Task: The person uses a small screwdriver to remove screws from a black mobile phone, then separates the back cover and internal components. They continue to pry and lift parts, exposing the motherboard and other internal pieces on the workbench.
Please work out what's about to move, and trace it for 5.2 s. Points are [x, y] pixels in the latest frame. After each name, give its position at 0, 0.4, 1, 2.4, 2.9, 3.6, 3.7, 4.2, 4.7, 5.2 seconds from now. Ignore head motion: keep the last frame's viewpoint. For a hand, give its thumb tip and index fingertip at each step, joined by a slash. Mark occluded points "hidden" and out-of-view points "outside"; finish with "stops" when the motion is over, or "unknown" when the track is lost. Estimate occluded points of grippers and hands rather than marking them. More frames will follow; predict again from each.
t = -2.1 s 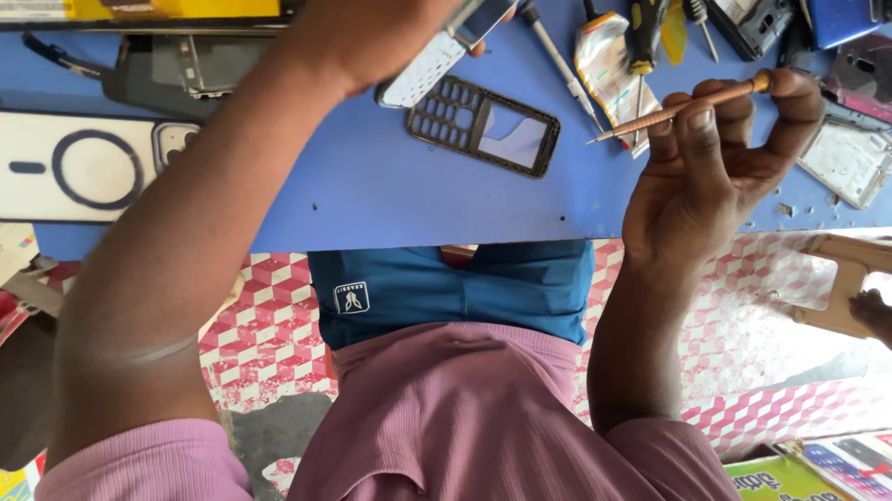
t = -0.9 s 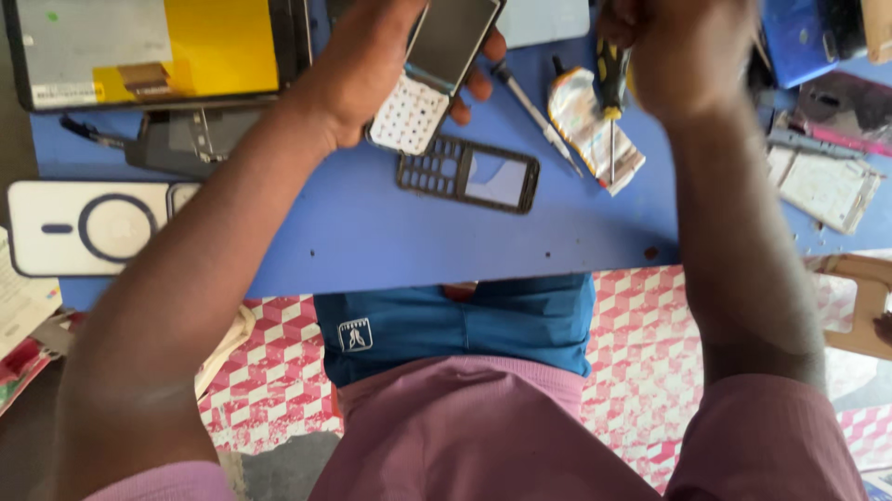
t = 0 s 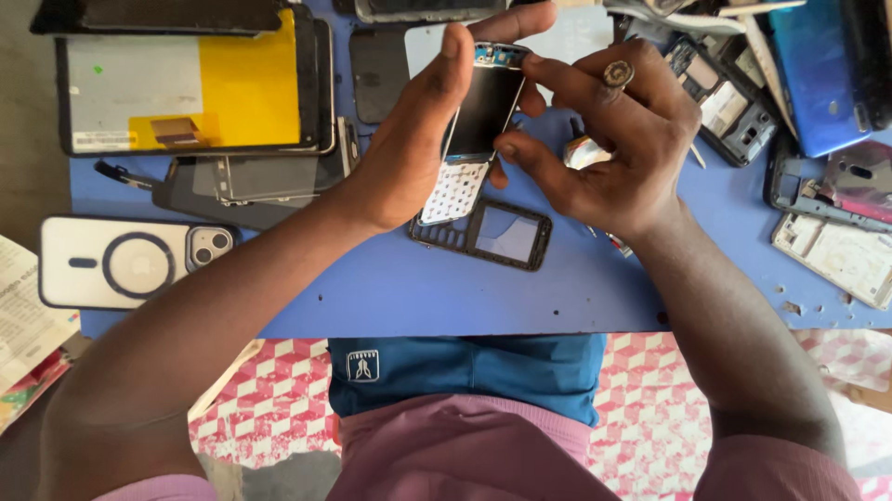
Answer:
copper-coloured precision screwdriver: [613, 84] [640, 59] [621, 59] [685, 67] [662, 87] [644, 77] [645, 80] [634, 82] [664, 93] [662, 103]
black keypad phone housing: [474, 135] [487, 115] [486, 153] [485, 161] [488, 164] [499, 177] [497, 180] [496, 180] [493, 177] [490, 172]
blue phone circuit board with screen and keypad: [474, 135] [487, 115] [486, 153] [485, 161] [488, 164] [499, 177] [497, 180] [496, 180] [493, 177] [490, 172]
left hand: [443, 45]/[541, 23] [468, 25]/[561, 29] [470, 71]/[555, 59] [487, 60]/[549, 120] [490, 80]/[540, 130] [506, 109]/[551, 164] [501, 107]/[547, 168] [495, 99]/[545, 164] [488, 83]/[550, 146] [492, 66]/[548, 138]
right hand: [505, 135]/[547, 62] [512, 125]/[560, 41] [521, 131]/[558, 97] [693, 52]/[660, 61] [634, 83]/[616, 97] [658, 45]/[616, 102] [656, 44]/[614, 102] [651, 43]/[613, 107] [639, 93]/[611, 110] [628, 101]/[608, 115]

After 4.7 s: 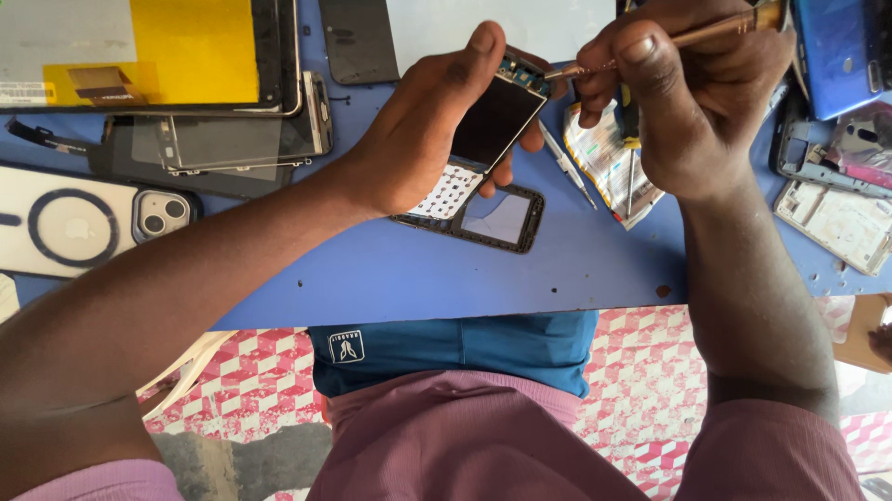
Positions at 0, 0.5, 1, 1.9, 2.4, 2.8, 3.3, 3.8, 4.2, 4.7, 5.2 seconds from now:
copper-coloured precision screwdriver: [669, 45] [665, 57] [623, 38] [617, 42] [699, 40] [583, 139] [571, 136] [580, 107] [575, 108] [606, 72] [531, 106]
black keypad phone housing: [481, 142] [478, 137] [486, 139] [488, 140] [448, 90] [439, 79] [437, 76] [428, 68] [429, 69] [424, 59] [453, 77]
blue phone circuit board with screen and keypad: [481, 142] [478, 137] [487, 138] [489, 139] [449, 89] [440, 79] [438, 76] [428, 67] [430, 69] [426, 58] [458, 76]
left hand: [475, 32]/[542, 107] [480, 11]/[540, 98] [489, 34]/[562, 107] [500, 27]/[559, 109] outside/[503, 36] outside/[488, 58] outside/[477, 51] outside/[467, 34] outside/[476, 42] outside outside/[497, 54]
right hand: [643, 44]/[610, 66] [629, 54]/[605, 71] [670, 13]/[626, 67] [675, 8]/[639, 78] [642, 51]/[626, 67] [543, 140]/[538, 129] [534, 141]/[527, 133] [561, 111]/[540, 102] [567, 106]/[535, 106] [592, 89]/[570, 89] [472, 160]/[486, 142]

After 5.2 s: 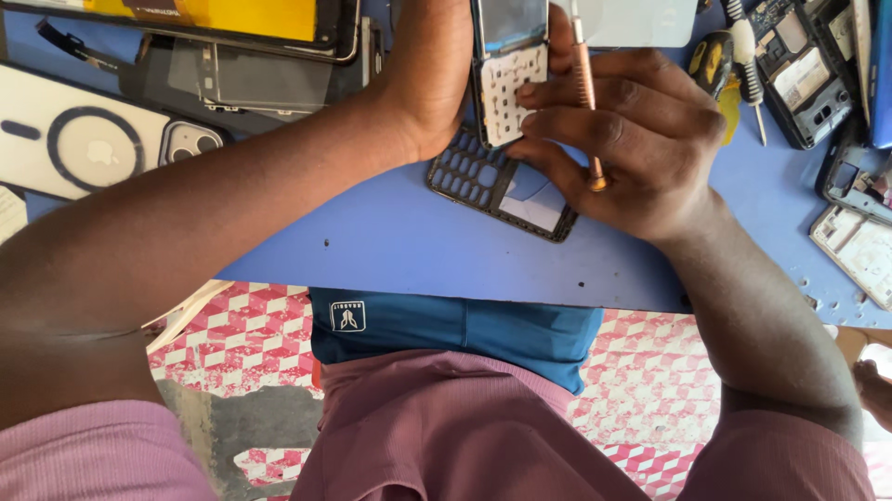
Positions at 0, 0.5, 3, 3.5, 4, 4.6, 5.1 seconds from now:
copper-coloured precision screwdriver: [585, 90] [642, 55] hidden hidden [628, 90] [557, 116] [702, 65]
black keypad phone housing: [505, 49] [525, 46] [470, 26] stops
blue phone circuit board with screen and keypad: [511, 49] [531, 46] hidden hidden [578, 156] [531, 168] [528, 162]
black phone front cover with keypad holes: [503, 182] [503, 182] [523, 185] [534, 150] [518, 7] outside outside
left hand: outside/[553, 32] outside/[568, 6] [510, 279]/[580, 188] [556, 197]/[621, 129] outside [511, 19]/[554, 0] [491, 13]/outside
right hand: [511, 139]/[532, 122] [516, 133]/[586, 55] unknown

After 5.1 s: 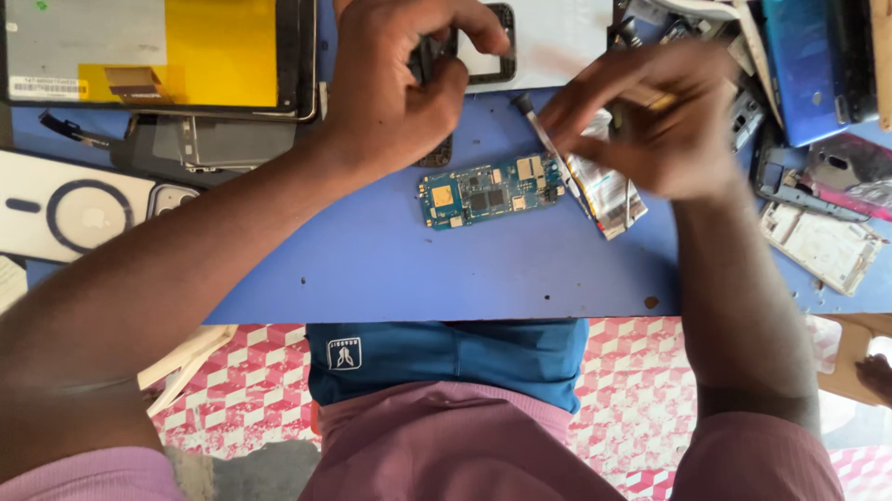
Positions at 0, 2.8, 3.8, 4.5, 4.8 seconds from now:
copper-coloured precision screwdriver: [634, 92] [692, 60] hidden hidden hidden
grey and white toothbrush: hidden hidden [596, 265] [561, 246] [561, 246]
left hand: [442, 66]/[481, 51] [492, 251]/[528, 170] [445, 231]/[465, 159] [452, 243]/[465, 169] [451, 240]/[461, 168]

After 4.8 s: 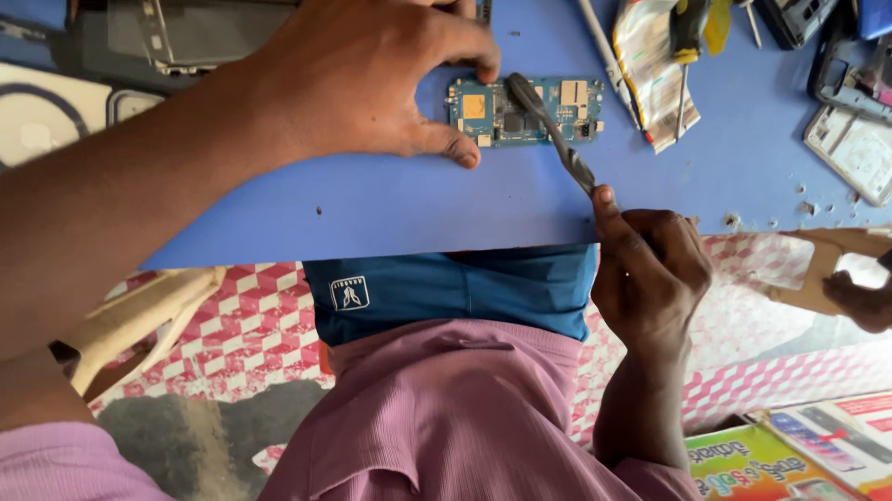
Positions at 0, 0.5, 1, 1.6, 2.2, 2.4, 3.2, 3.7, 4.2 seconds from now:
blue phone circuit board with screen and keypad: [525, 111] [527, 134] [527, 136] [525, 139] [525, 137] [525, 139] [526, 133] stops
grey and white toothbrush: [580, 171] [625, 191] [589, 166] [632, 161] [589, 145] [621, 152] [646, 156] [619, 146] [559, 150]
left hand: [466, 166]/[477, 80] [459, 174]/[490, 87] [460, 178]/[487, 96] [449, 172]/[483, 90] [452, 173]/[484, 90] [450, 177]/[491, 122] [402, 139]/[392, 113] [461, 172]/[489, 61] [473, 160]/[478, 86]
right hand: [630, 230]/[615, 198] [652, 214]/[640, 195] [657, 205]/[633, 172] [688, 189]/[664, 166] [670, 189]/[642, 163] [681, 191]/[656, 168] [707, 203]/[686, 176] [672, 199]/[656, 168] [631, 191]/[607, 159]

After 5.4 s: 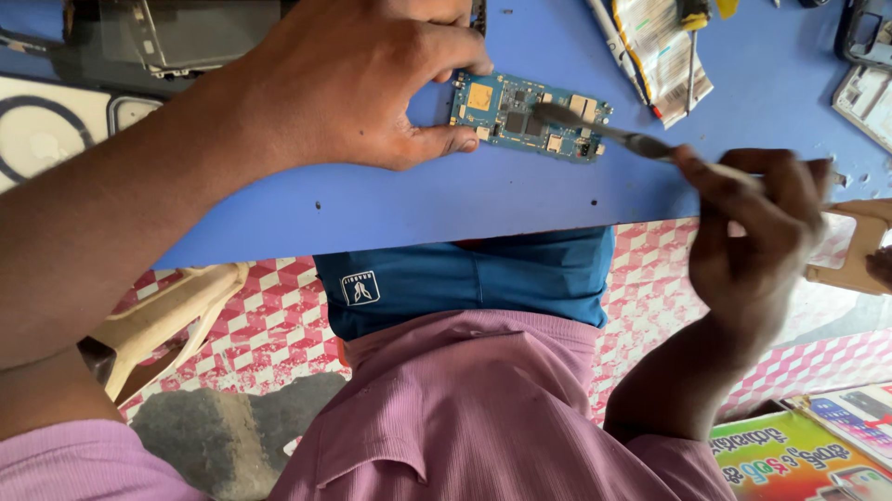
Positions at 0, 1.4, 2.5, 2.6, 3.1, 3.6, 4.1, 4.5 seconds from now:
blue phone circuit board with screen and keypad: [530, 116] [551, 107] [533, 111] [533, 111] [533, 111] [533, 111] [526, 117] [524, 116]
grey and white toothbrush: [648, 146] [654, 128] [659, 136] [658, 142] [660, 133] [633, 150] [639, 158] [627, 141]
white iPhone in clear case with dark ring: [42, 136] [42, 136] [163, 115] [164, 113] [166, 105] [127, 138] stops
left hand: [466, 147]/[464, 70] [522, 128]/[502, 59] [223, 175]/[187, 80] [225, 171]/[187, 79] [256, 170]/[211, 75] [475, 171]/[477, 75] [475, 167]/[463, 92] [478, 171]/[466, 92]
right hand: [689, 180]/[666, 150] [711, 178]/[689, 160] [717, 188]/[696, 159] [719, 194]/[695, 163] [714, 173]/[695, 147] [686, 192]/[665, 154] [695, 204]/[679, 171] [698, 198]/[677, 160]

